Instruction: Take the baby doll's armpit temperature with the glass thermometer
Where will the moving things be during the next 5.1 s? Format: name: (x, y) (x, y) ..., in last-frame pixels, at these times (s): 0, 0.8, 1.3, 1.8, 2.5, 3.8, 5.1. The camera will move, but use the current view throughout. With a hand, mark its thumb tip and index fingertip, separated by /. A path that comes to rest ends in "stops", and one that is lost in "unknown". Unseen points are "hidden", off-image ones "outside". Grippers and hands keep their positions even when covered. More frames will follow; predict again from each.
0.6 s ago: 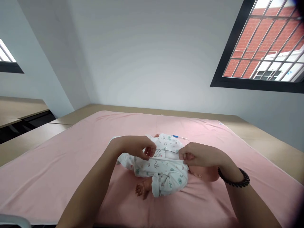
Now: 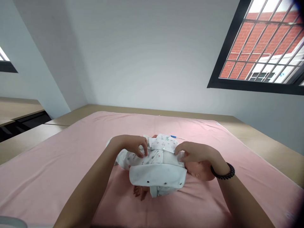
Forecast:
glass thermometer with blue end: (178, 138) (178, 138) (178, 138) (180, 137) (182, 135) (167, 114) (175, 140)
left hand: (142, 158)/(146, 158) (142, 147)/(148, 146) (142, 150)/(152, 149) (150, 138)/(150, 134) (151, 133)/(146, 139) (156, 113)/(157, 115) (153, 136)/(150, 127)
right hand: (182, 159)/(175, 157) (180, 146)/(176, 138) (183, 148)/(177, 141) (186, 139)/(182, 133) (189, 134)/(192, 136) (187, 113)/(186, 117) (176, 144)/(179, 143)

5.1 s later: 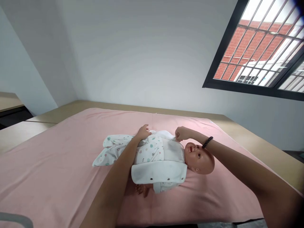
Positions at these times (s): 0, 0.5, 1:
left hand: (152, 133)/(149, 125) (154, 133)/(150, 129) (154, 137)/(153, 129)
right hand: (174, 141)/(178, 141) (173, 141)/(177, 138) (168, 136)/(170, 135)

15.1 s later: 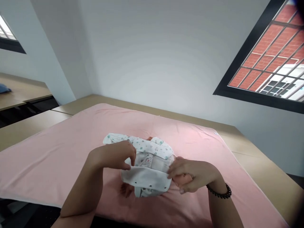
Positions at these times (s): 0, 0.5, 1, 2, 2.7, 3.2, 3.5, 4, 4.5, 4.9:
glass thermometer with blue end: hidden hidden hidden hidden (175, 137) (164, 125) (147, 133) (143, 138) (144, 136) (142, 135)
left hand: (128, 168)/(133, 171) (135, 159)/(139, 159) (141, 149)/(143, 147) (148, 146)/(148, 143) (153, 142)/(156, 135) (143, 122)/(143, 117) (124, 130)/(122, 126) (115, 133)/(118, 136) (120, 130)/(121, 127) (123, 132)/(118, 130)
right hand: (180, 198)/(167, 183) (165, 174)/(164, 168) (169, 162)/(168, 149) (174, 152)/(167, 150) (184, 138)/(187, 137) (183, 131)/(190, 132) (172, 139)/(176, 138) (174, 138)/(174, 144) (169, 138)/(171, 143) (167, 139)/(170, 141)

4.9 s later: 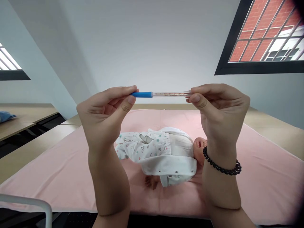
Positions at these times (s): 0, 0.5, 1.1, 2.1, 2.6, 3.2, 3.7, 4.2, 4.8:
left hand: (139, 98)/(135, 90) (138, 100)/(134, 93) (136, 100)/(134, 92) (139, 99)/(132, 97) (138, 101)/(132, 94) (136, 101)/(131, 93) (135, 101)/(133, 92) stops
right hand: (189, 96)/(196, 91) (185, 98)/(190, 92) (185, 99)/(191, 93) (185, 98)/(190, 97) (184, 98)/(189, 96) (184, 99)/(190, 92) stops

